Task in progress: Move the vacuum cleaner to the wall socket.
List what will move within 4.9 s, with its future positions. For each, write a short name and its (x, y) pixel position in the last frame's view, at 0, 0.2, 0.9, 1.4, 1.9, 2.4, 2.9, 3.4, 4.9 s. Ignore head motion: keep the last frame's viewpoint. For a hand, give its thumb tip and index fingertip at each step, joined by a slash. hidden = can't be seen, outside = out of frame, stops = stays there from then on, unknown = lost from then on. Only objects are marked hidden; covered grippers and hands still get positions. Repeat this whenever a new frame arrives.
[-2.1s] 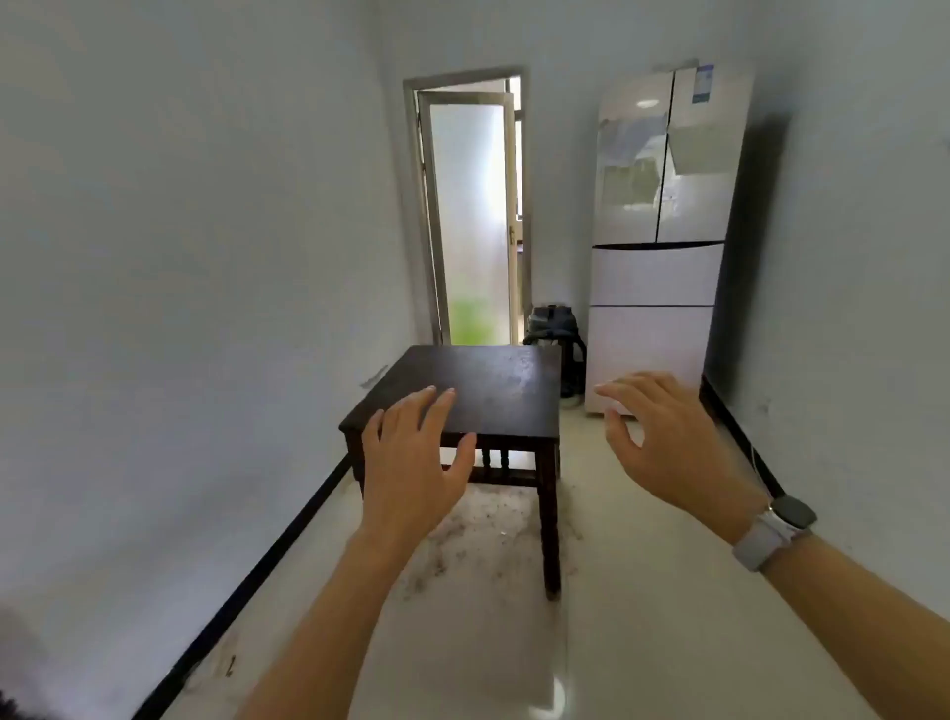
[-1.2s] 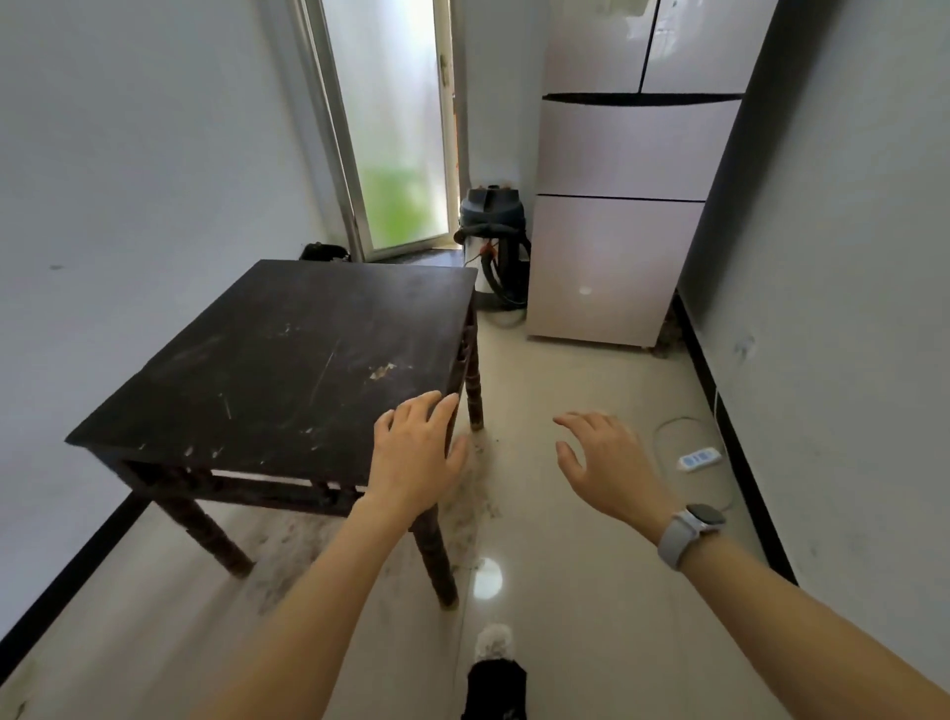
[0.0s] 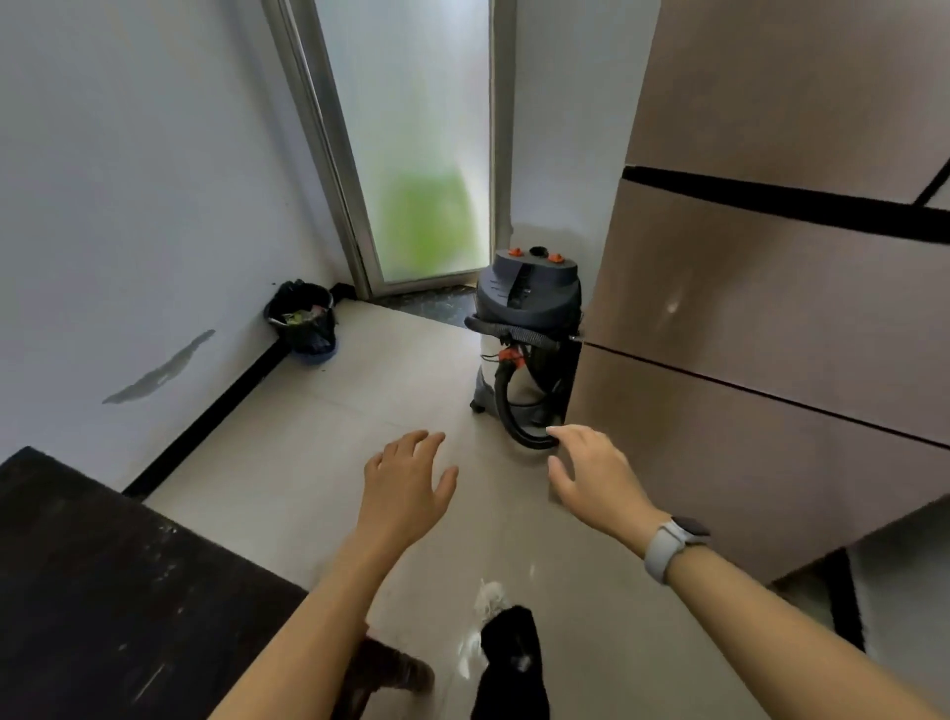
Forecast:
grey canister vacuum cleaner: (527, 324) (527, 324) (527, 324) (527, 324) (529, 324) (480, 363) (451, 422) (455, 489) (547, 564)
left hand: (451, 462)/(439, 426) (450, 341)/(439, 318) (435, 216)/(432, 207) (486, 229)/(497, 224) (502, 266)/(517, 254) (459, 296)/(480, 288) (436, 343)/(457, 346) (452, 407)/(488, 408) (571, 485)/(609, 496)
right hand: (551, 454)/(547, 421) (520, 339)/(520, 318) (486, 229)/(492, 224) (518, 265)/(539, 268) (516, 275)/(532, 284) (463, 308)/(477, 322) (423, 368)/(429, 385) (432, 423)/(434, 448) (539, 491)/(536, 522)

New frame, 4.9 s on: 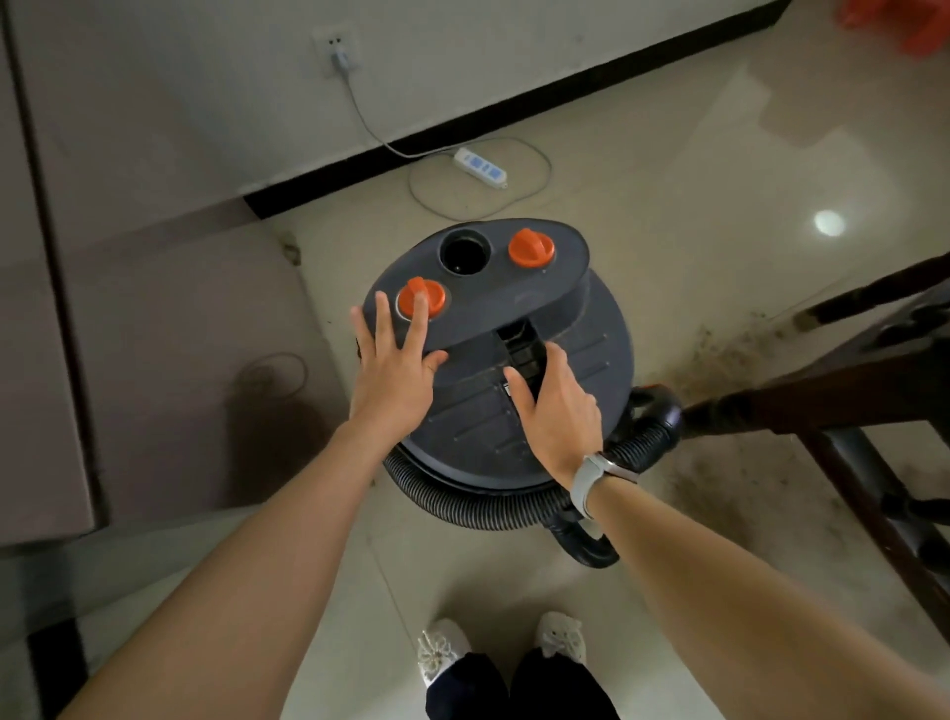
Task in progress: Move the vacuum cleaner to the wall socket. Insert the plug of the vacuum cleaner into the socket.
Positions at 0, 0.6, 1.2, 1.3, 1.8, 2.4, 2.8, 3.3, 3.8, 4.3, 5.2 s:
grey canister vacuum cleaner: (497, 364) (453, 245) (395, 148) (389, 140) (374, 135) (351, 165) (322, 134) (330, 128) (326, 133) (326, 126) (342, 142)
black power plug with cord: hidden hidden hidden hidden hidden hidden hidden hidden (440, 91) (453, 87) outside
left hand: (441, 349)/(417, 286) (387, 199)/(363, 139) (317, 74)/(294, 10) (306, 62)/(286, 1) (315, 39)/(301, 50) (349, 52)/(346, 71) (318, 13)/(314, 46) (325, 19)/(297, 49) (327, 33)/(288, 54) (328, 16)/(288, 50) outside
right hand: (508, 365)/(534, 346) (447, 193)/(467, 183) (361, 62)/(390, 64) (350, 59)/(381, 60) (387, 56)/(397, 48) (409, 97)/(425, 46) (384, 64)/(398, 15) (443, 64)/(450, 51) (439, 93)/(441, 97) (457, 78)/(444, 73) outside

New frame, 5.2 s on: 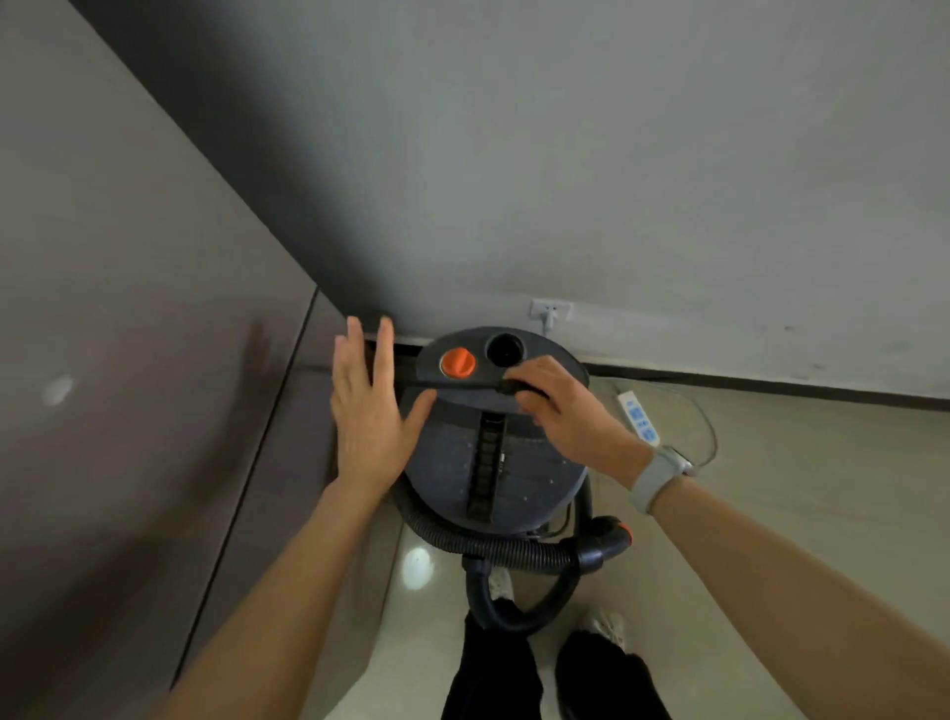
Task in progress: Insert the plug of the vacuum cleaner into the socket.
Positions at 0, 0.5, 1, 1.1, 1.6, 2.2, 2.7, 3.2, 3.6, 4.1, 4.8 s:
black power plug with cord: (522, 389) (839, 366) outside outside outside (947, 362) (739, 402) (650, 430) (647, 431) (645, 435) (653, 430)
left hand: (430, 387)/(385, 324) (703, 447)/(699, 462) outside outside outside outside (796, 470)/(785, 464) (644, 468)/(632, 464) (629, 470)/(618, 467) (622, 484)/(615, 484) (649, 485)/(641, 484)
right hand: (517, 390)/(500, 375) (859, 350)/(865, 345) outside outside outside outside/(940, 397) (748, 412)/(714, 397) (639, 423)/(639, 421) (637, 424)/(648, 423) (641, 434)/(644, 429) (654, 432)/(647, 426)

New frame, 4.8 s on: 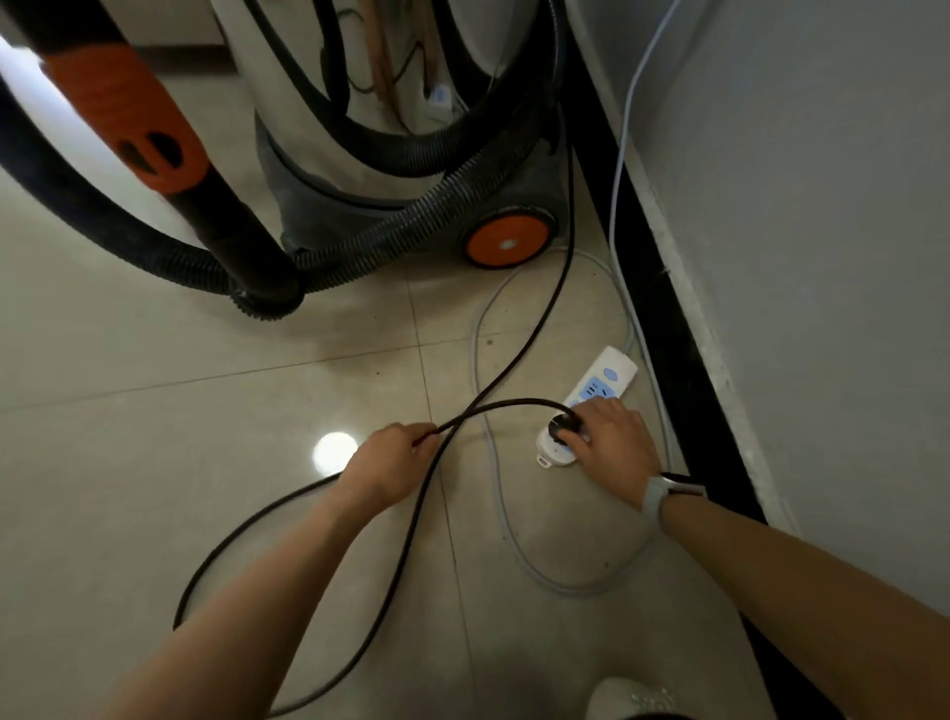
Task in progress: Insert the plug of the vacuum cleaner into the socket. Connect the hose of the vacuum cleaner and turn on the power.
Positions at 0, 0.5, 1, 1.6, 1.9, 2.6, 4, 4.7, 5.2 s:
black vacuum hose with orange-collared nozzle: (131, 119) (131, 119) (131, 119) (120, 98) (87, 54) outside hidden hidden hidden
right hand: (559, 426)/(568, 415) outside unknown

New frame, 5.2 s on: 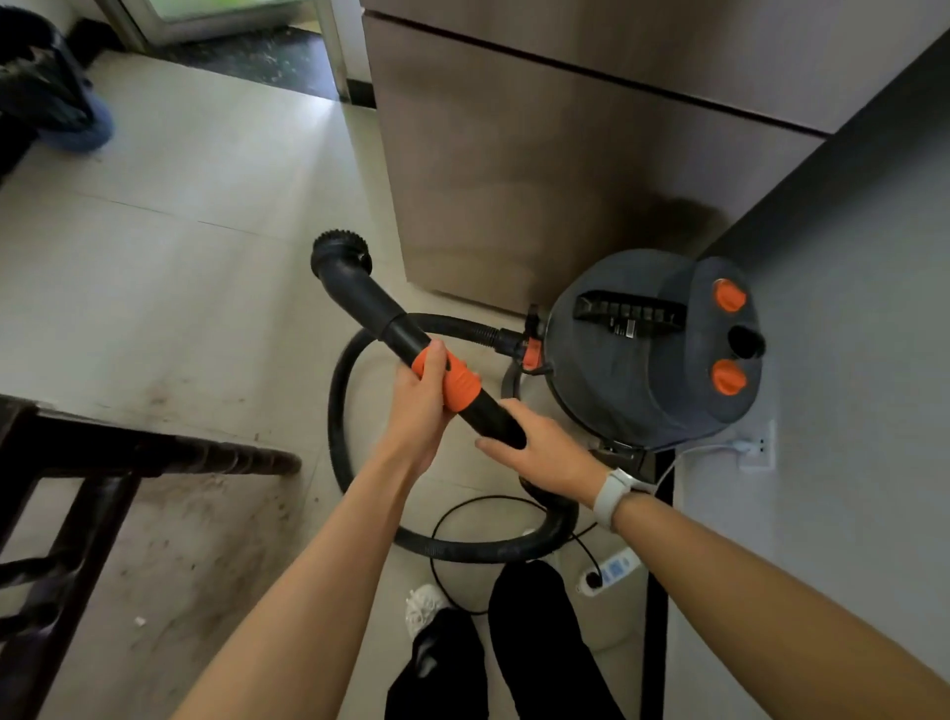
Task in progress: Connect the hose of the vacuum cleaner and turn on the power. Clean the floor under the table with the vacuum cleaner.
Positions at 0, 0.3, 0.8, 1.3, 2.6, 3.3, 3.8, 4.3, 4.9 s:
black vacuum hose with orange-collared nozzle: (448, 379) (523, 369) (629, 388) (641, 382) (647, 377) (576, 389) outside outside outside
left hand: (440, 341)/(449, 348) (535, 330)/(528, 334) (650, 360)/(633, 348) (661, 356)/(644, 351) (664, 352)/(650, 345) (589, 349)/(572, 344) (409, 719)/(422, 673) outside outside
right hand: (475, 435)/(480, 414) (633, 394)/(626, 380) (724, 386)/(723, 377) (725, 389)/(730, 381) (725, 284)/(726, 286) (588, 459)/(596, 427) outside/(556, 704) outside outside

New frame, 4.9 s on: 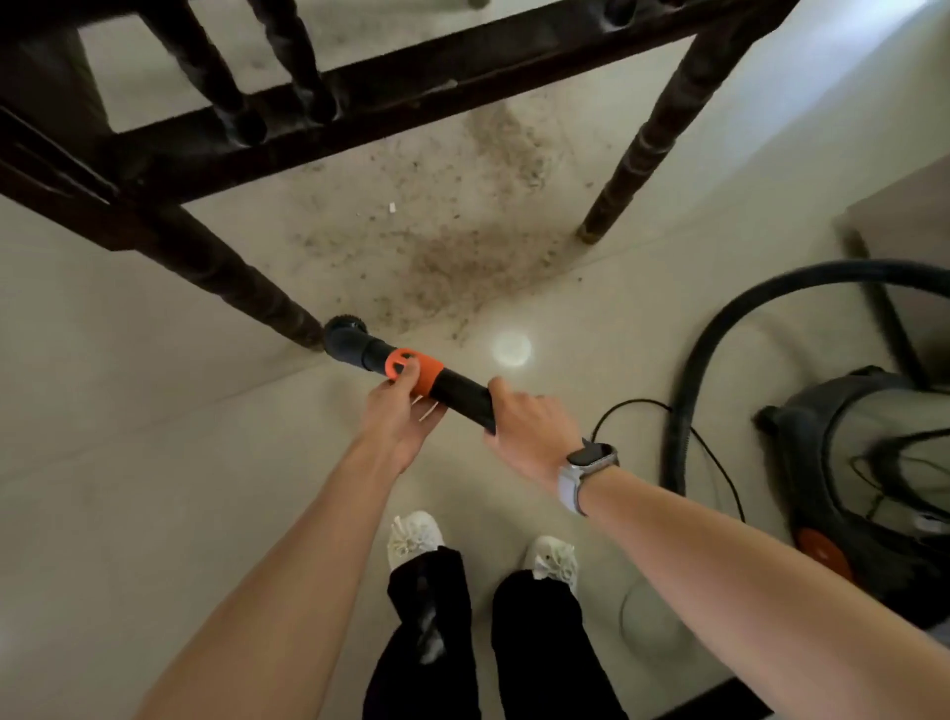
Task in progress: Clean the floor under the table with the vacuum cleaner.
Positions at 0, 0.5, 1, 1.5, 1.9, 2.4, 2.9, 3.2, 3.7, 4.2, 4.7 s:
black vacuum hose with orange-collared nozzle: (416, 373) (346, 393) (349, 413) (343, 400) (390, 383) (379, 402) (376, 433) (417, 409) (392, 380) (405, 408) (440, 410)
left hand: (418, 362)/(425, 364) (358, 387)/(355, 387) (356, 404)/(357, 407) (345, 390)/(341, 394) (387, 370)/(377, 368) (373, 391)/(364, 387) (369, 416)/(366, 420) (412, 391)/(406, 393) (389, 360)/(385, 366) (399, 389)/(395, 391) (436, 390)/(429, 390)
right hand: (492, 411)/(494, 396) (390, 445)/(395, 431) (390, 443)/(392, 429) (368, 427)/(370, 414) (409, 415)/(411, 404) (399, 436)/(399, 422) (399, 464)/(400, 450) (431, 445)/(436, 432) (405, 415)/(411, 405) (419, 444)/(425, 433) (446, 444)/(455, 438)

